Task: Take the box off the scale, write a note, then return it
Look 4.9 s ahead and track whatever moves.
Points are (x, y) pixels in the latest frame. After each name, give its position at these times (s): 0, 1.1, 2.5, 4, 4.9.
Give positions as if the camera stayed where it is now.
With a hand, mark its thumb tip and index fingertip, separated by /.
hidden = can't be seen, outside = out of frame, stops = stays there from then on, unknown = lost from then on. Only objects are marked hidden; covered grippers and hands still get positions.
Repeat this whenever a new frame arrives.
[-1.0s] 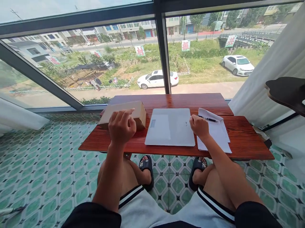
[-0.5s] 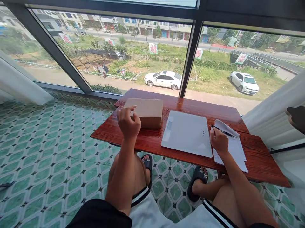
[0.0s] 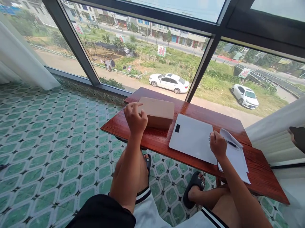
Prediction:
brown cardboard box: (155, 112) (156, 112) (161, 109) (205, 124) (206, 127)
left hand: (142, 111)/(144, 104) (145, 111)/(135, 106) (150, 109)/(139, 102) (184, 126)/(184, 117) (185, 128)/(186, 121)
right hand: (213, 134)/(212, 139) (169, 115)/(172, 112) (178, 114)/(175, 112) (227, 135)/(219, 138) (227, 137)/(219, 138)

